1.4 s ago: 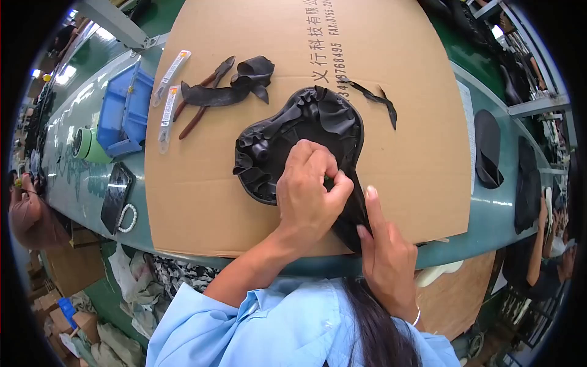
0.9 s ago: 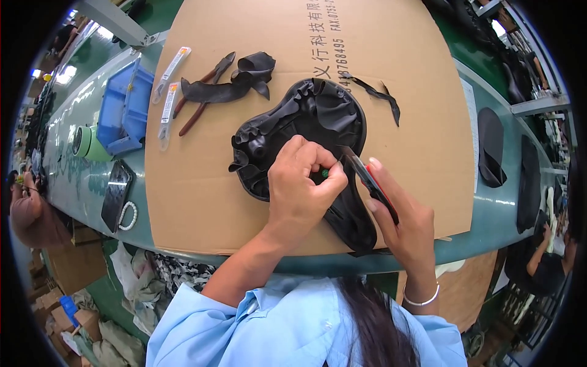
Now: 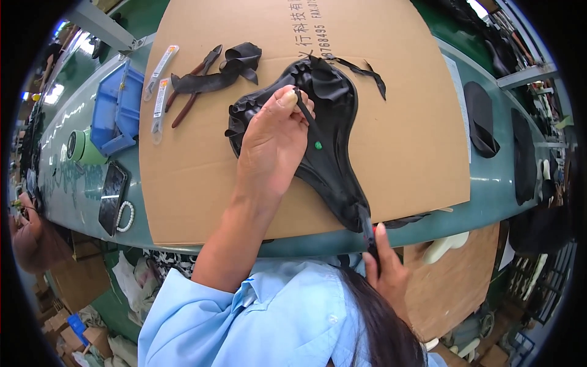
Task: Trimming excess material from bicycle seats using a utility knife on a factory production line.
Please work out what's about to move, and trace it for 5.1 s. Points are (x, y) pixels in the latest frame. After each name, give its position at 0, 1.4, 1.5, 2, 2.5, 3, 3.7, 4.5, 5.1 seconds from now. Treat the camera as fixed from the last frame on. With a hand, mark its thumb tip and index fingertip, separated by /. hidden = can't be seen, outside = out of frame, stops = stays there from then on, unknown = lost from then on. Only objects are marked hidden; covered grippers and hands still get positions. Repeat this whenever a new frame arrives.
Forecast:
red utility knife: (369, 235) (406, 191) (423, 190) (357, 228) (373, 162) (390, 163) (373, 211) (351, 184) (366, 187)
black bicycle seat with green dot: (312, 138) (318, 140) (316, 148) (322, 151) (322, 150) (275, 161) (290, 171) (284, 170) (275, 139)
long black trim strip: hidden hidden hidden hidden hidden hidden (324, 152) (345, 49) (331, 109)
left hand: (287, 96)/(298, 93) (323, 167)/(318, 165) (344, 176)/(337, 171) (359, 155)/(353, 153) (279, 85)/(286, 80) (341, 163)/(324, 163) (291, 126)/(297, 138) outside/(339, 12) (319, 98)/(311, 93)
right hand: (369, 253)/(385, 222) (408, 214)/(404, 181) (418, 213)/(433, 171) (358, 228)/(360, 196) (353, 171)/(361, 152) (392, 177)/(402, 141) (374, 235)/(384, 195) (352, 199)/(370, 158) (365, 197)/(360, 162)

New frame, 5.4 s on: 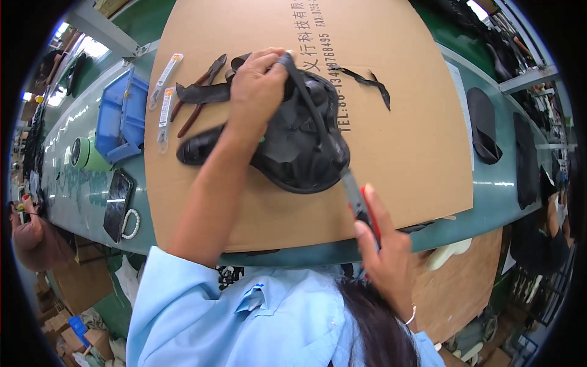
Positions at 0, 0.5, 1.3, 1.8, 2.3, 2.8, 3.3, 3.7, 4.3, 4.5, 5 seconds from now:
red utility knife: (361, 213) (372, 193) (402, 142) (460, 38) (430, 6) (480, 39) (469, 37) (500, 58) (504, 75) (480, 38) (464, 26)
black bicycle seat with green dot: (284, 138) (319, 235) (317, 207) (153, 4) stops
black bicycle seat: hidden hidden hidden outside outside (423, 85) stops
black bicycle seat: hidden hidden hidden hidden (448, 8) (445, 30) (431, 23) stops
black bicycle seat with green dot: hidden hidden hidden hidden outside outside outside (290, 48) stops
black bicycle seat: hidden hidden hidden hidden outside outside outside (439, 14) stops
black bicycle seat with green dot: hidden hidden hidden hidden (462, 9) (462, 9) (450, 16) (465, 57) stops
black bicycle seat: hidden hidden hidden hidden (505, 52) (505, 52) (505, 52) (505, 52) (503, 45) (450, 14) (373, 44)
long black trim strip: (305, 92) (278, 102) (268, 112) stops
left hand: (283, 55)/(284, 59) (263, 78)/(286, 103) (327, 182)/(323, 166) outside outside outside outside outside outside outside outside
right hand: (360, 225)/(372, 186) (394, 216)/(371, 178) (367, 177)/(392, 137) (448, 32)/(453, 32) outside (475, 32)/(473, 30) (463, 33)/(459, 33) (494, 57)/(493, 54) (503, 66)/(506, 70) (474, 32)/(472, 30) (458, 21)/(465, 18)

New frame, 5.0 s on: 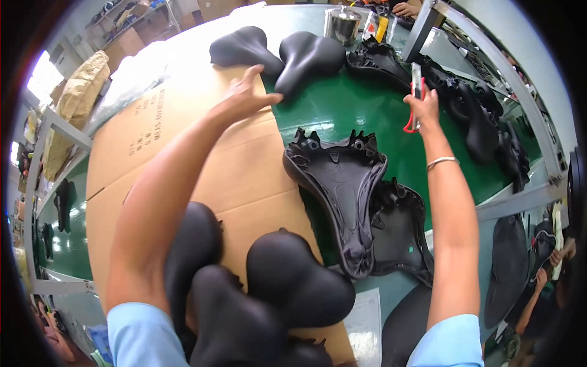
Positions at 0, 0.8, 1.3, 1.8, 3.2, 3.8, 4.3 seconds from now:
red utility knife: (415, 99) (421, 215) outside outside outside outside outside
black bicycle seat: (307, 60) (200, 216) (147, 336) outside outside outside outside
black bicycle seat: (378, 62) (339, 153) (177, 358) outside stops
left hand: (280, 101)/(259, 66) (137, 266)/(138, 219) outside/(146, 360) outside outside outside outside
right hand: (405, 96)/(417, 80) (406, 224)/(401, 187) outside outside outside outside outside

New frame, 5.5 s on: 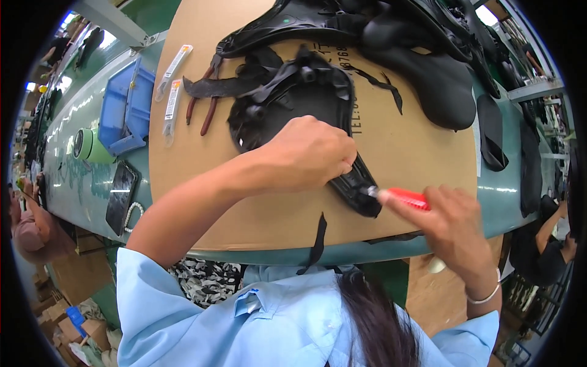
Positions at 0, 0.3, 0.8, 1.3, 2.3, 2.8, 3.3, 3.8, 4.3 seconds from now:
red utility knife: (402, 197) (420, 198) (372, 233) (387, 173) (373, 216) (374, 212) (377, 145) (382, 127) (381, 139)
black bicycle seat: (307, 124) (313, 160) (306, 165) (302, 159) (287, 155) (283, 152) (279, 129) (287, 109) (301, 122)
long black trim strip: hidden hidden hidden hidden hidden hidden (350, 109) (324, 140) (340, 147)
left hand: (345, 169)/(340, 163) (364, 154)/(358, 146) (367, 120)/(364, 119) (254, 138)/(254, 127) (325, 166)/(321, 174) (321, 157)/(319, 160) (362, 89)/(356, 95) (381, 56)/(375, 62) (365, 75)/(342, 67)
right hand: (425, 213)/(386, 193) (424, 210)/(425, 169) (381, 224)/(379, 188) (372, 183)/(379, 165) (379, 236)/(384, 196) (378, 239)/(378, 195) (377, 166)/(372, 126) (382, 142)/(382, 99) (383, 157)/(391, 115)

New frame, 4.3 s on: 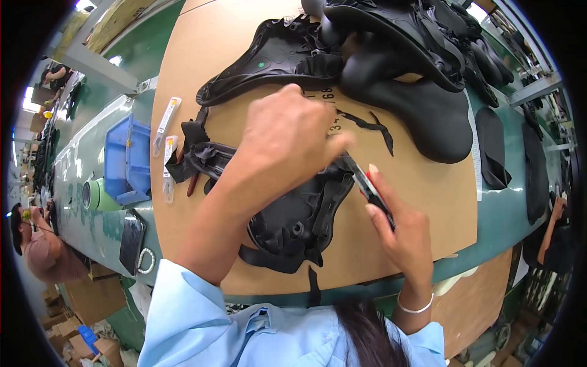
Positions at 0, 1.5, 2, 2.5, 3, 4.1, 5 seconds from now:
red utility knife: (369, 191) (369, 238) (355, 256) (364, 225) (372, 277) (426, 177) (353, 215)
black bicycle seat with green dot: (275, 61) (275, 61) (275, 61) (275, 61) (275, 61) (275, 69) (303, 213)
black bicycle seat: (280, 197) (289, 209) (278, 194) (266, 283) (282, 290) (120, 46) (120, 46)
long black trim strip: (323, 211) (340, 201) (314, 183) (285, 210) (138, 223) (308, 301) (308, 301)
left hand: (346, 130)/(321, 122) (333, 171)/(324, 162) (304, 114)/(295, 119) (281, 166)/(298, 196) (58, 211)/(98, 225) (273, 53)/(269, 64) (340, 209)/(333, 208)
right hand: (371, 208)/(377, 166) (370, 252)/(369, 211) (350, 264)/(366, 228) (384, 243)/(362, 208) (371, 298)/(379, 263) (412, 185)/(423, 162) (354, 236)/(367, 204)

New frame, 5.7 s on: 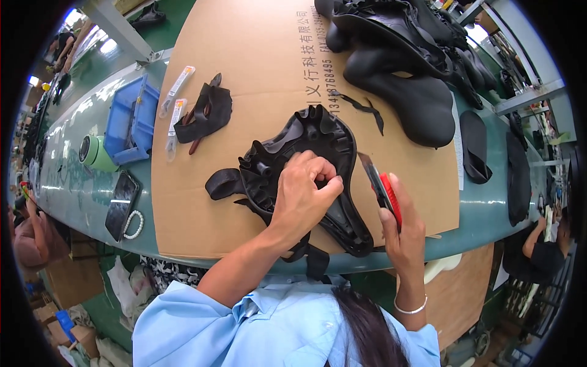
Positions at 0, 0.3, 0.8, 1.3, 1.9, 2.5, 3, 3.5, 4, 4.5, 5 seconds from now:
red utility knife: (382, 193) (355, 209) (382, 242) (373, 241) (376, 249) (397, 239) (367, 248) (380, 280) (360, 163) (358, 210) (360, 237)
black bicycle seat with green dot: (307, 174) (305, 174) (310, 177) (308, 162) (312, 168) (312, 172) (308, 210) (307, 213) (297, 192) (284, 190) (281, 186)
left hand: (336, 182)/(328, 183) (332, 184)/(324, 185) (339, 185)/(332, 187) (356, 204)/(344, 206) (325, 210)/(324, 203) (330, 205)/(329, 201) (356, 195)/(348, 188) (342, 153)/(328, 149) (302, 193)/(290, 185) (333, 202)/(325, 205) (320, 191)/(320, 196)
right hand: (376, 209)/(392, 178) (364, 225)/(362, 192) (389, 251)/(382, 223) (378, 272)/(379, 239) (378, 256)/(390, 231) (413, 255)/(386, 231) (375, 247)/(373, 217) (365, 296)/(358, 264) (353, 178)/(361, 163) (371, 229)/(366, 196) (360, 251)/(370, 217)

